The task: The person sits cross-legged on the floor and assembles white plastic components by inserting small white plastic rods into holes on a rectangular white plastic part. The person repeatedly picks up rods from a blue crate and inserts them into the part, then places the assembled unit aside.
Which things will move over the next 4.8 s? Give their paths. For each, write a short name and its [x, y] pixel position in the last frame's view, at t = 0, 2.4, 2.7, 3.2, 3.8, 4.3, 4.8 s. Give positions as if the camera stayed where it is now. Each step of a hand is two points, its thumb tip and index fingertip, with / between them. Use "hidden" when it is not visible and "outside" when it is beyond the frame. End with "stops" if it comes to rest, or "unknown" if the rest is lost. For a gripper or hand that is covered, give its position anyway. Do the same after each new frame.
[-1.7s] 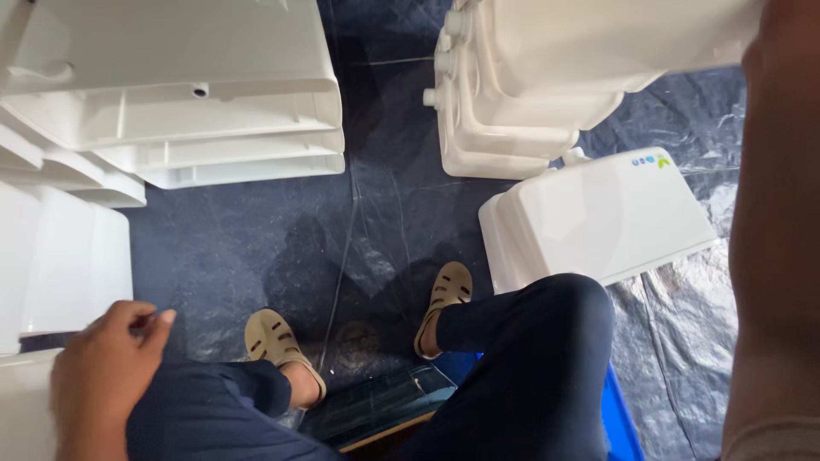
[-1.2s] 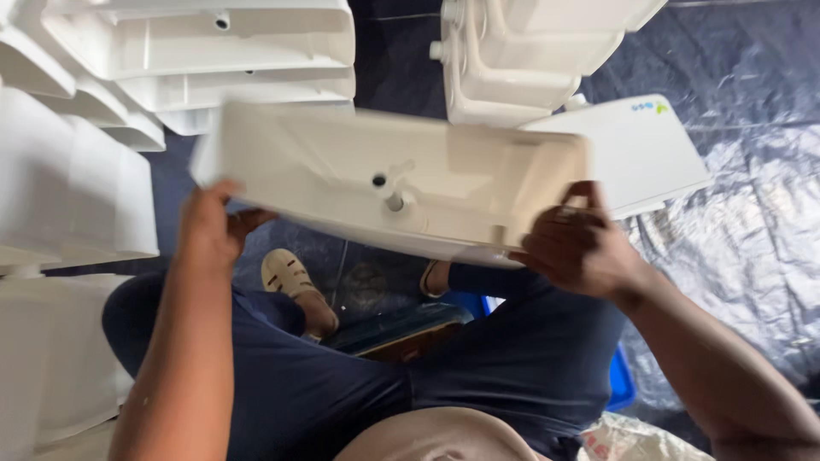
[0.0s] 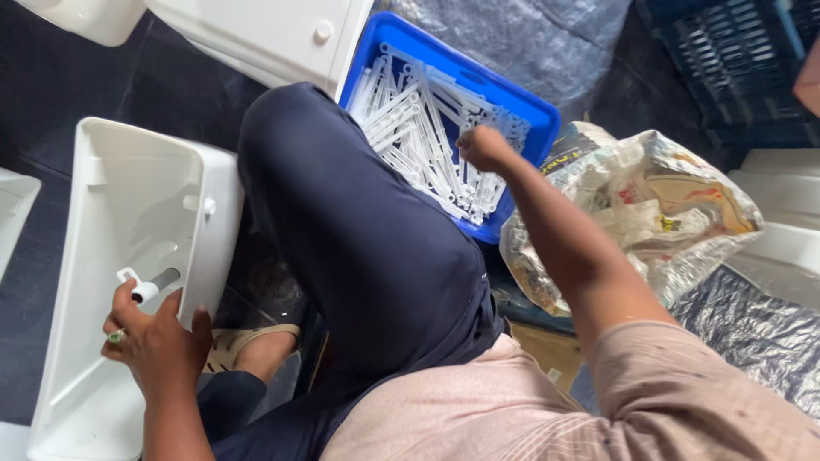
white plastic cistern tank: [128, 288] [176, 257] [146, 302] [151, 285] [131, 285] [135, 297] [143, 290]
white plastic lever rod: hidden hidden hidden [405, 309] [157, 250] [134, 269] [149, 223]
white plastic flush handle: hidden hidden [642, 193] [329, 301] [65, 206] [41, 220] [18, 119]
left hand: [200, 315]/[184, 296] [212, 294]/[176, 286] [212, 287]/[181, 282] [216, 282]/[204, 282] [204, 281]/[160, 272] [187, 282]/[175, 269] [184, 278]/[194, 281]
right hand: [460, 150]/[456, 144] [584, 255]/[590, 250] [654, 198]/[639, 192] [346, 290]/[307, 274] [99, 210]/[57, 184] [35, 224]/[38, 196] [32, 142]/outside

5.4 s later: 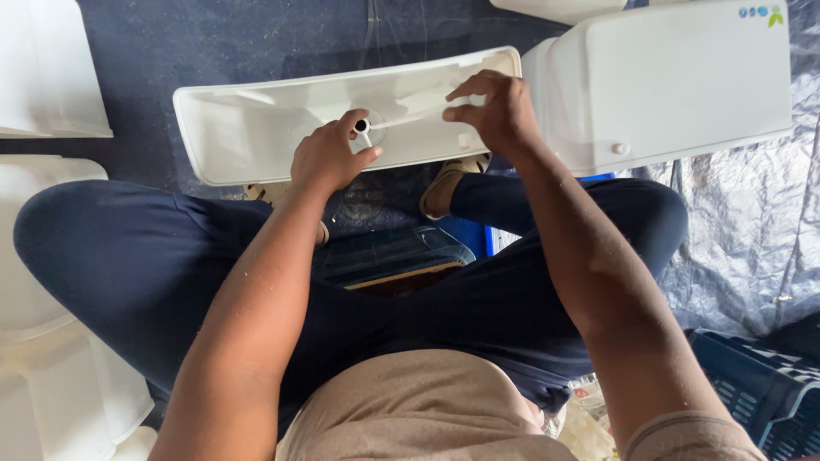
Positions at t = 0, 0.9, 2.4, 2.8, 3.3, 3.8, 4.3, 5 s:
white plastic cistern tank: [348, 120] [353, 116] [348, 114] [350, 113] [351, 105] [348, 107] [361, 112] [372, 114]
white plastic lever rod: [416, 113] [419, 132] [418, 130] [416, 131] [438, 124] [443, 129] [456, 137] [447, 135]
white plastic flush handle: [474, 101] hidden hidden hidden hidden [496, 172] [493, 188] [495, 185]
left hand: [377, 152]/[362, 114] [368, 149]/[372, 110] [355, 151]/[369, 113] [358, 149]/[370, 111] [440, 130]/[444, 119] [441, 136]/[459, 120] [443, 136]/[463, 131] [453, 132]/[470, 132]
right hand: [448, 117]/[453, 100] [437, 139]/[446, 120] [449, 122]/[456, 117] [450, 118]/[457, 118] [452, 122]/[466, 112] [487, 192]/[496, 157] [494, 190]/[496, 181] [504, 184]/[509, 175]

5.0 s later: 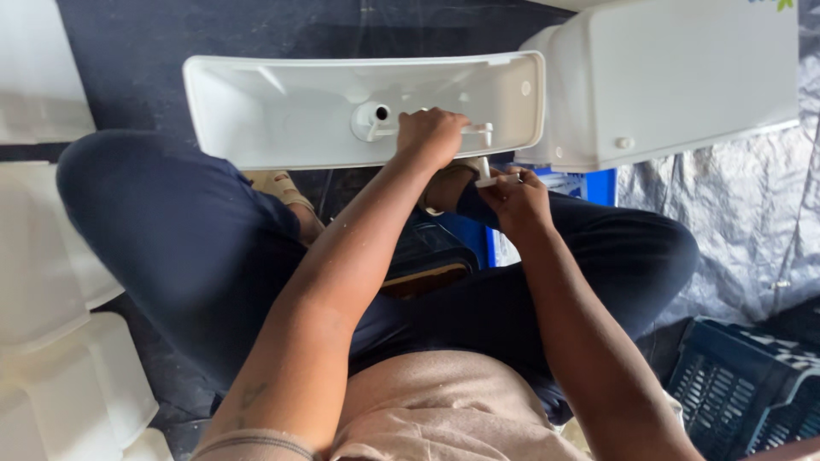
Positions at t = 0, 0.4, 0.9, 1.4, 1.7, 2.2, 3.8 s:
white plastic cistern tank: [365, 110] [373, 107] [374, 104] [349, 110] [347, 111] [338, 105] [380, 110]
white plastic lever rod: [442, 129] [448, 126] [447, 124] [431, 127] [431, 130] [423, 124] [390, 120]
white plastic flush handle: [492, 178] [493, 178] [497, 177] [494, 171] [493, 156] [475, 143] [442, 133]
left hand: [449, 126]/[466, 126] [456, 124]/[472, 118] [467, 127]/[461, 128] [450, 129]/[470, 121] [450, 132]/[473, 120] [434, 121]/[470, 112] [425, 146]/[425, 109]
right hand: [502, 178]/[506, 168] [503, 178]/[506, 166] [505, 176]/[507, 164] [503, 172]/[511, 163] [518, 148]/[510, 137] [485, 136]/[503, 138] [701, 265]/[687, 266]

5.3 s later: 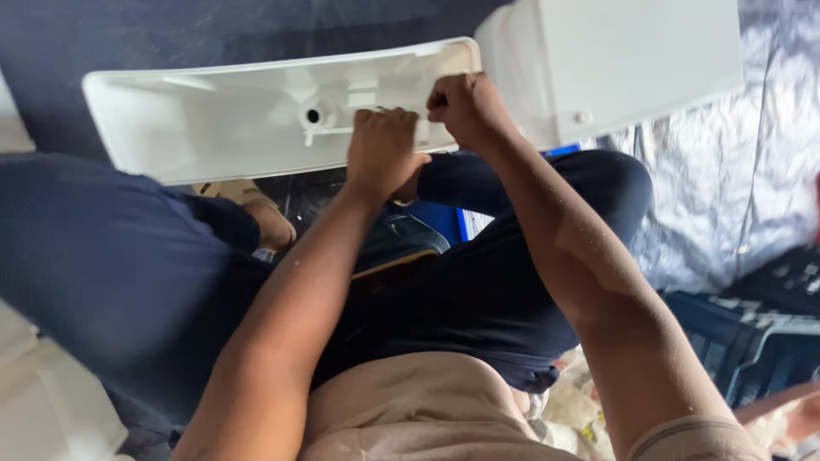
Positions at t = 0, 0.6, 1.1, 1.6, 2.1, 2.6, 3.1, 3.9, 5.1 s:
white plastic cistern tank: [284, 113] [292, 115] [287, 113] [289, 112] [285, 113] [281, 104] [310, 96] [282, 98] hidden
white plastic lever rod: [352, 129] [359, 127] [355, 127] [354, 127] [354, 128] [347, 126] [340, 118] [326, 123] hidden
white plastic flush handle: hidden hidden hidden [434, 138] [434, 142] [427, 137] [422, 131] [413, 131] hidden
left hand: [430, 158]/[415, 124] [439, 152]/[416, 109] [434, 153]/[414, 115] [429, 145]/[420, 108] [429, 148]/[423, 110] [418, 139]/[405, 117] [411, 143]/[395, 130] [411, 144]/[393, 103] unknown
right hand: [428, 109]/[431, 99] [436, 98]/[430, 98] [430, 102]/[431, 89] [464, 145]/[434, 88] [432, 147]/[432, 110] [432, 147]/[430, 110] [417, 143]/[418, 99] [413, 148]/[413, 102] outside

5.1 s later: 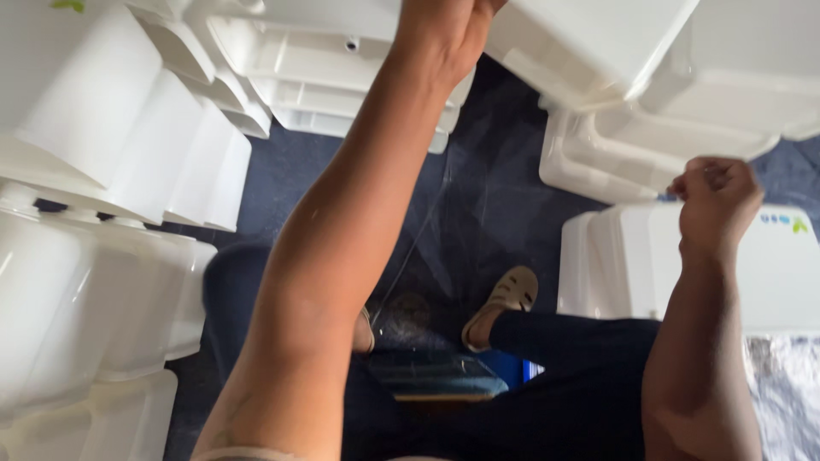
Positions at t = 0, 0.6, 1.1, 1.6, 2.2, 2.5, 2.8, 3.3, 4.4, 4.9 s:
white plastic cistern tank: [743, 70] [743, 70] [743, 70] [743, 70] [713, 75] [752, 74] outside [486, 296] [420, 250] [412, 248]
right hand: [696, 169]/[696, 169] [646, 163]/[644, 169] [626, 175]/[627, 178] [781, 139]/[809, 145] [800, 106]/[795, 107] outside outside [636, 327]/[609, 304] outside/[420, 424] [487, 370]/[505, 332]

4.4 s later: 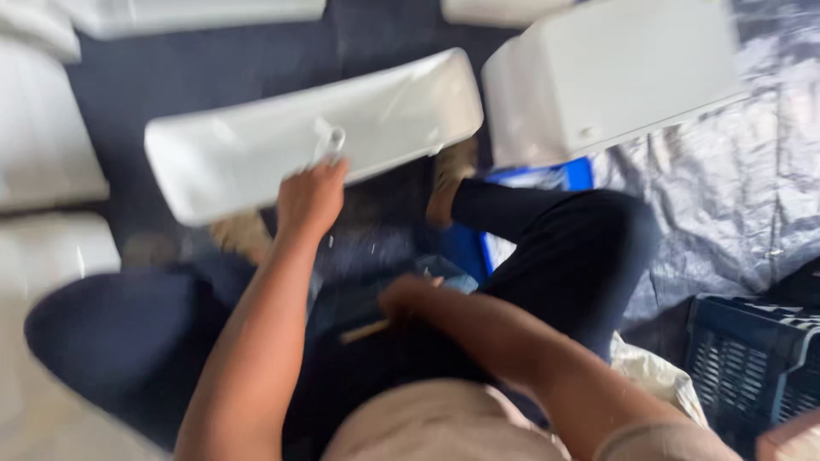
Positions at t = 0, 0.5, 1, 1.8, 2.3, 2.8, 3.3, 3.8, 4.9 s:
white plastic cistern tank: [318, 134] [303, 133] [297, 133] [300, 129] [296, 155] [338, 139] [327, 177] stops
white plastic lever rod: hidden hidden hidden hidden hidden hidden [683, 266] [421, 146] [374, 181]
left hand: [337, 174]/[341, 174] [334, 179]/[331, 169] [327, 187]/[315, 174] [311, 195]/[291, 193] [290, 185]/[280, 182] [316, 199]/[314, 188] [353, 229]/[347, 199] [323, 220]/[332, 197] [349, 223]/[340, 201]
right hand: [403, 338]/[391, 306] [428, 240]/[436, 195] [603, 238]/[601, 241] [513, 297]/[517, 294] [658, 338]/[654, 350] [577, 396]/[593, 404] [647, 282]/[642, 267] [409, 174]/[417, 167] [384, 187]/[369, 179]

